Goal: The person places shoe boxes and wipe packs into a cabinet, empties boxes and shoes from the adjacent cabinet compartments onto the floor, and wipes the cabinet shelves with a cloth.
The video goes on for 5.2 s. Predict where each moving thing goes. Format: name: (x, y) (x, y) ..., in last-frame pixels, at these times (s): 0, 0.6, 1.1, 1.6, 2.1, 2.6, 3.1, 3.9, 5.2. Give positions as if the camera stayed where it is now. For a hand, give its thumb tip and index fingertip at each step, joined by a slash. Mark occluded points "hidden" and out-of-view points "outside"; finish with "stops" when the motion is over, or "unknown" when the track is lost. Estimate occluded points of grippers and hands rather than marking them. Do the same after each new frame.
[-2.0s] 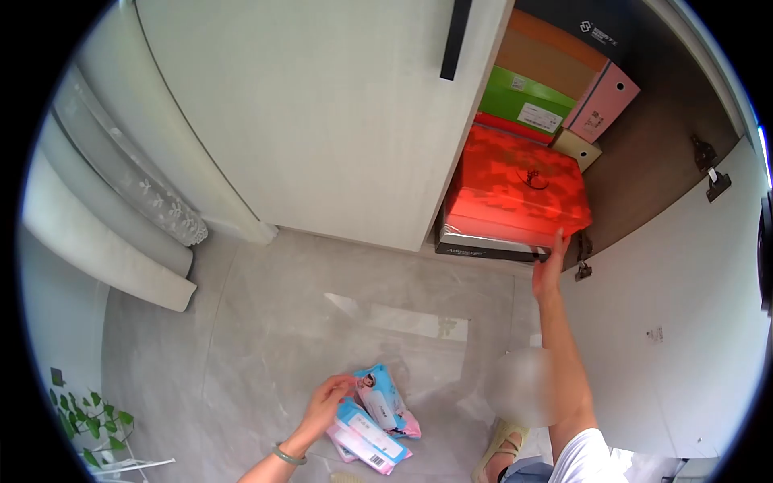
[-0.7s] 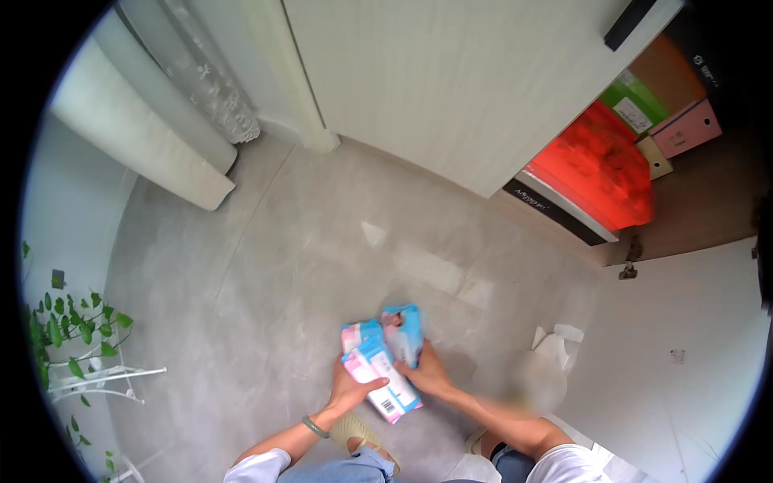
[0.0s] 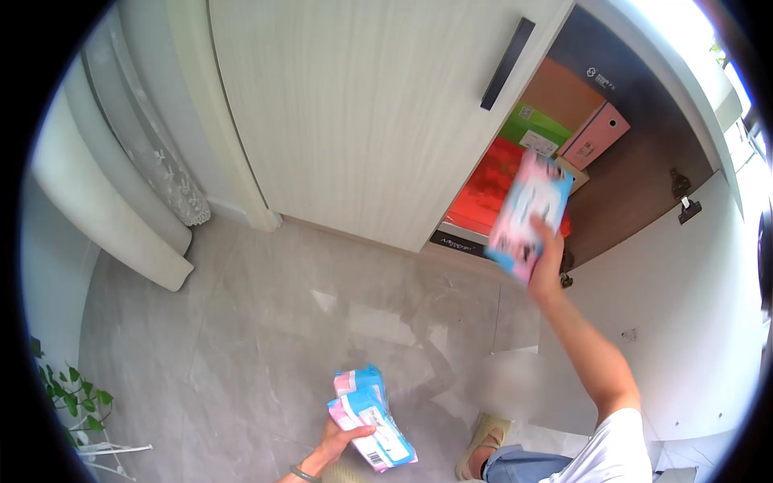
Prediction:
blue and pink wipe pack: (529, 217) (493, 179) (493, 179) (493, 179) (493, 179) (493, 179) (493, 179) (493, 179) hidden
blue and pink wipe pack: (372, 431) (375, 418) (402, 390) (500, 147) (499, 156) stops
blue and pink wipe pack: (360, 385) (344, 367) (361, 405) (361, 390) (364, 389) (571, 197) (526, 187) stops
white cabinet door with black handle: (368, 121) (368, 121) (368, 121) (368, 121) (368, 121) (368, 121) (368, 121) (345, 70) (184, 95)
left hand: (375, 429)/(369, 405) (365, 414)/(358, 392) (321, 396)/(357, 377) (351, 399)/(357, 386) (362, 414)/(347, 384) (401, 432)/(389, 400) (454, 294)/(449, 267) (421, 189)/(410, 185) (529, 321)/(531, 277)
right hand: (534, 221)/(527, 210) (432, 319)/(423, 300) (423, 398)/(398, 370) (522, 161)/(527, 144) (408, 359)/(402, 315) (556, 216)/(569, 188) (533, 188)/(531, 166) (525, 226)/(531, 221) (554, 326)/(540, 306)

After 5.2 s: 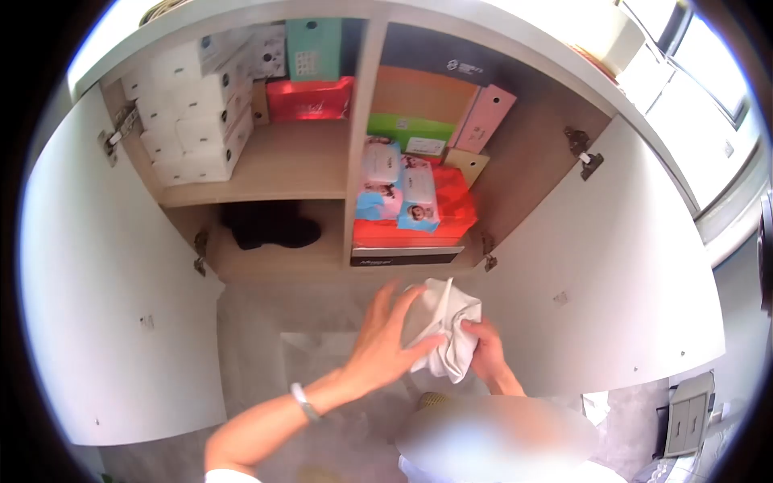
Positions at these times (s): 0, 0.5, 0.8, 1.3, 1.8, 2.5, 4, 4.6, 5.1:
white cabinet door with black handle: (604, 272) (604, 272) (604, 272) (604, 272) (603, 277) (480, 189) (469, 175) stops
white cloth: (447, 328) (554, 277) (659, 171) (542, 363) (502, 326) (420, 251) (417, 312) stops
left hand: (427, 329)/(415, 293) (505, 353)/(524, 303) (503, 344)/(531, 338) (461, 291)/(480, 305) (432, 286)/(447, 301) (391, 332)/(416, 350) (294, 282)/(281, 255) (257, 236)/(250, 217) (267, 232)/(270, 224)
right hand: (466, 320)/(451, 304) (551, 292)/(570, 252) (659, 198)/(651, 163) (529, 382)/(521, 373) (525, 404)/(529, 391) (438, 282)/(440, 256) (411, 331)/(401, 318) stops

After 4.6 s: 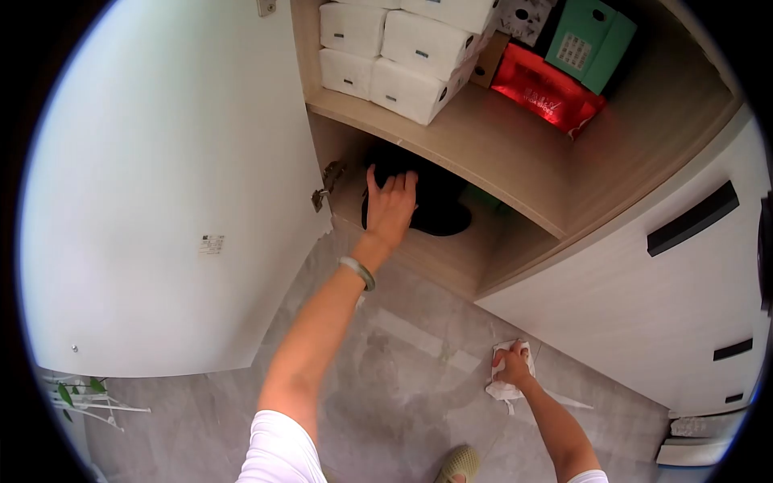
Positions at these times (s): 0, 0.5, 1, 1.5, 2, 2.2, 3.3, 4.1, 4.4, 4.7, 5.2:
pair of black shoes: (420, 199) (418, 196) (343, 381) (212, 437) (192, 434) stops
stack of white tissue packs: (399, 51) (399, 51) (399, 51) (399, 51) (399, 51) (399, 51) (422, 31) (320, 344) (233, 415) (239, 410) (255, 398)
left hand: (410, 206)/(413, 179) (417, 203)/(424, 196) (329, 390)/(332, 373) (202, 459)/(193, 451) (245, 444)/(238, 429) (281, 434)/(281, 413) (367, 21)/(346, 29) (232, 407)/(212, 366) (194, 440)/(186, 426) (213, 426)/(184, 403) (355, 375)/(355, 342)
right hand: (495, 380)/(493, 366) (497, 381)/(497, 367) (496, 382)/(498, 367) (497, 378)/(497, 365) (454, 368)/(454, 356) (460, 328)/(461, 312) (496, 64)/(465, 58) (333, 380)/(318, 349) (276, 442)/(267, 414) (353, 405)/(334, 400) (492, 206)/(512, 174)

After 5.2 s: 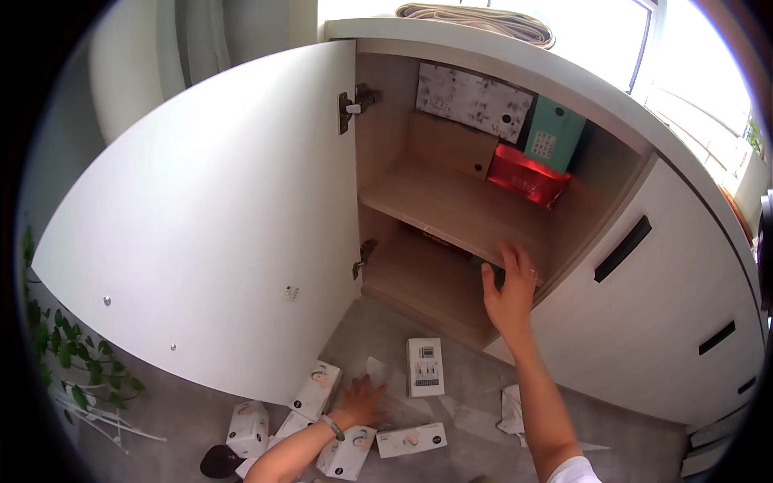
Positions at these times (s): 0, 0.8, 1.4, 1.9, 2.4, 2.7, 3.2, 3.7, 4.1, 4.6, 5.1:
white tissue pack: (425, 366) (362, 379) (324, 391) stops
mint green shoe box: (553, 134) (553, 134) (553, 134) (553, 134) (553, 134) (563, 150) (553, 274) (507, 424) (511, 438) stops
brown cardboard shoe box: (451, 146) (451, 146) (448, 144) (446, 149) (428, 169) stops
left hand: (384, 414)/(384, 386) (400, 433)/(406, 398) (373, 434)/(373, 399) (373, 434)/(375, 399) unknown
right hand: (489, 268)/(501, 246) (468, 228)/(474, 213) (467, 180)/(478, 167) (464, 186)/(472, 172) (443, 232)/(456, 203) (527, 156)/(587, 129) (528, 384)/(611, 390) (524, 466)/(509, 468) (542, 470)/(553, 460) (564, 447)/(548, 461) (570, 440)/(557, 452)

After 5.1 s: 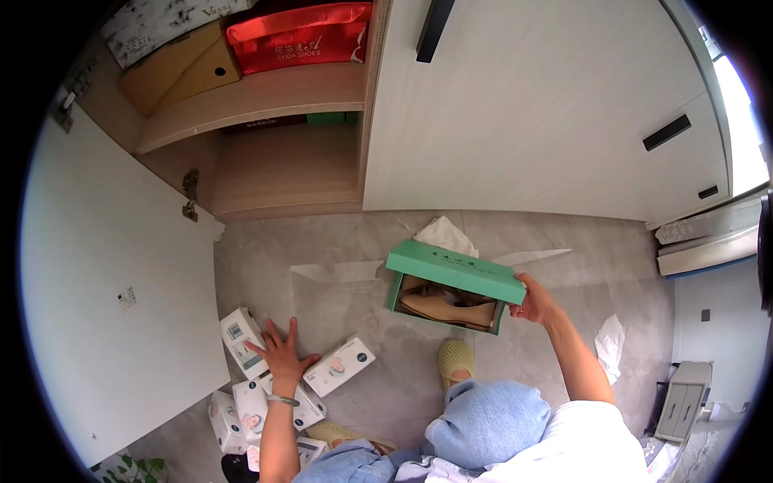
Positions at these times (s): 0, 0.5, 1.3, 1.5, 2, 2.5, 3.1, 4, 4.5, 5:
mint green shoe box: (452, 290) (454, 294) (468, 303) (456, 322) stops
marble-patterned shoe box: (172, 24) (172, 24) (172, 24) (172, 24) (172, 2) (134, 96) (304, 282) (319, 313) (315, 332) (325, 324)
folded yellow fabric bag: hidden hidden hidden hidden hidden (131, 10) (295, 292) (323, 320) (355, 290) hidden
right hand: (517, 273)/(509, 292) (498, 318)/(500, 320) (427, 299)/(429, 274) (367, 236)/(360, 205) (223, 23)/outside (249, 185)/(238, 155) (404, 333)/(395, 302) (375, 317)/(381, 298) (386, 274)/(379, 261) (402, 275)/(388, 277)

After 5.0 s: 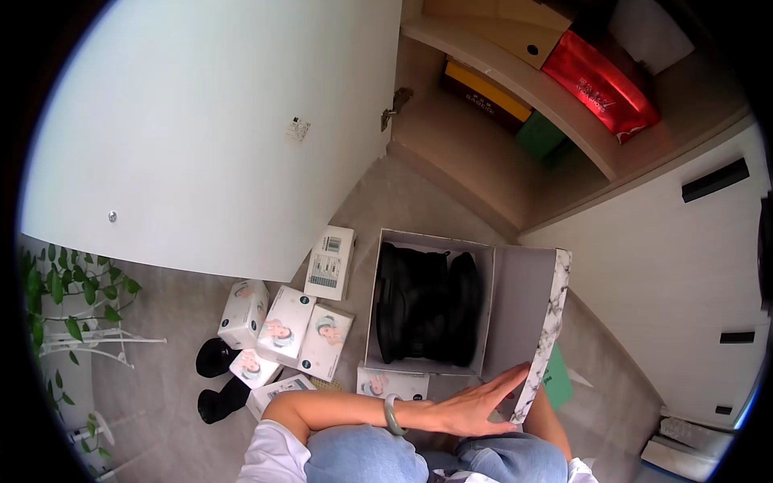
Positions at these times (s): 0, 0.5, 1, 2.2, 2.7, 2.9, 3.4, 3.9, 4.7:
black leather boot: (402, 304) (402, 304) (402, 304) (415, 302) (427, 340) (422, 347) (456, 296) (461, 274) (486, 282)
left hand: (512, 427)/(532, 363) (513, 430)/(530, 366) (513, 430)/(528, 366) (415, 319)/(400, 264) (402, 351)/(407, 273) (349, 285)/(404, 282) (426, 336)/(397, 273) (459, 378)/(409, 282) (466, 384)/(440, 299)
right hand: (518, 312)/(502, 306) (517, 319)/(502, 313) (519, 323)/(503, 318) (574, 305)/(574, 292) (507, 315)/(517, 285) (479, 337)/(497, 318) (507, 302)/(504, 302) (479, 316)/(469, 308) (481, 324)/(466, 313)

